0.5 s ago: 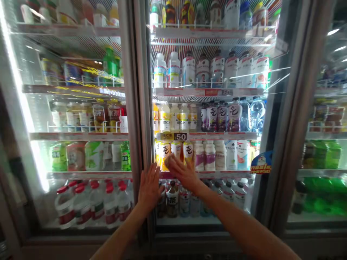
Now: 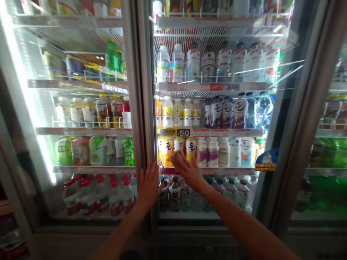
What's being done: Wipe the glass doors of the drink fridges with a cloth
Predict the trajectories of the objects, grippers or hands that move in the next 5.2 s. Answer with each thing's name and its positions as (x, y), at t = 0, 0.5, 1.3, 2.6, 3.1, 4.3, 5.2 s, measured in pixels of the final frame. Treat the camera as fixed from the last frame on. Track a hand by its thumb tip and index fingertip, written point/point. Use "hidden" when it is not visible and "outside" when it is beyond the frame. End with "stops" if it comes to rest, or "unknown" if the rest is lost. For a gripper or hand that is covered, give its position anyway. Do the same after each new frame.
small beige cloth: (177, 157) (214, 145) (236, 155) (251, 143) (236, 127) (199, 126) (170, 130)
left hand: (160, 181)/(159, 166) (184, 178)/(184, 161) (203, 182)/(207, 167) (197, 172)/(198, 157) (186, 165)/(184, 151) (169, 161)/(173, 148) (162, 163)/(162, 149)
right hand: (180, 173)/(173, 166) (209, 163)/(206, 153) (230, 168)/(231, 156) (236, 156)/(242, 144) (225, 143)/(227, 130) (198, 142)/(192, 132) (173, 150)/(165, 141)

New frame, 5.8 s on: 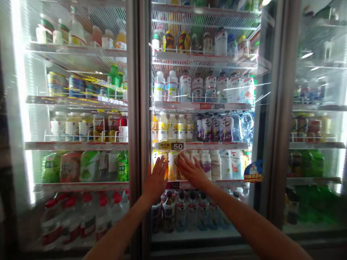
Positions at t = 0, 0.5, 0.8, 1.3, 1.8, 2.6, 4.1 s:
small beige cloth: (182, 159) (189, 166) (202, 156) (204, 156) (201, 160) (250, 150) (207, 145)
left hand: (164, 176)/(167, 161) (172, 174)/(171, 161) (175, 176)/(176, 163) (166, 175)/(174, 163) (165, 173)/(171, 171) (175, 176)/(178, 178) (171, 175)/(174, 179)
right hand: (185, 168)/(176, 160) (193, 172)/(185, 164) (201, 166)/(196, 158) (203, 163)/(197, 154) (204, 169)/(197, 160) (237, 155)/(242, 144) (206, 156)/(203, 146)

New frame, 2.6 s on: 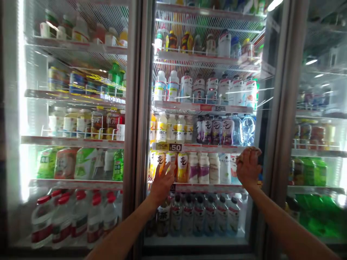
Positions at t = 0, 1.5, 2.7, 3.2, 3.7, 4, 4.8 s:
small beige cloth: (250, 154) (206, 146) (206, 143) (225, 142) (266, 152) (210, 145) (161, 161)
left hand: (171, 178)/(174, 179) (167, 176)/(170, 180) (161, 175)/(166, 173) (166, 174)/(173, 167) (165, 164)/(166, 154) (163, 164)/(163, 153) (148, 180)/(154, 169)
right hand: (237, 159)/(243, 148) (205, 158)/(202, 147) (208, 156)/(204, 145) (223, 154)/(221, 143) (249, 154)/(252, 145) (215, 156)/(210, 146) (167, 166)/(157, 159)

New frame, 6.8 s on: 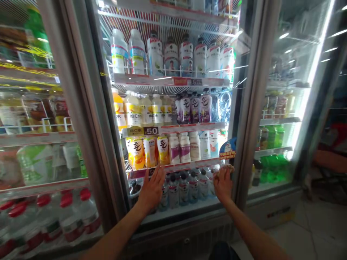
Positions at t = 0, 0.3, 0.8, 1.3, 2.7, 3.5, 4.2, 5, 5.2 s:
small beige cloth: (226, 172) (234, 161) (178, 178) (142, 192) (211, 99) (223, 97) (164, 100) (158, 100) (117, 69)
left hand: (162, 184)/(167, 171) (163, 186)/(168, 173) (144, 202)/(152, 188) (126, 214)/(133, 197) (135, 144)/(135, 132) (140, 136)/(137, 121) (146, 129)/(146, 115) (153, 113)/(157, 100) (139, 94)/(136, 78)
right hand: (217, 170)/(222, 160) (224, 168)/(232, 159) (185, 185)/(177, 177) (148, 198)/(136, 194) (197, 113)/(198, 101) (209, 107)/(210, 97) (169, 115)/(163, 100) (179, 126)/(184, 110) (182, 126)/(184, 110)

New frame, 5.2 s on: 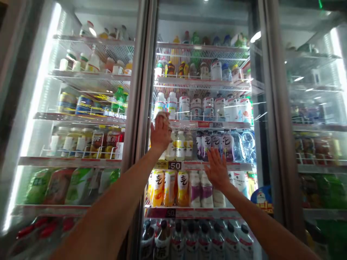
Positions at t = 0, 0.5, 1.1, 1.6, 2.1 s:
small beige cloth: (162, 118) (163, 129) (182, 161) (166, 136) (174, 171)
left hand: (173, 135)/(173, 123) (170, 146)/(172, 135) (175, 168)/(184, 159) (174, 154)/(178, 143) (167, 187)/(174, 179)

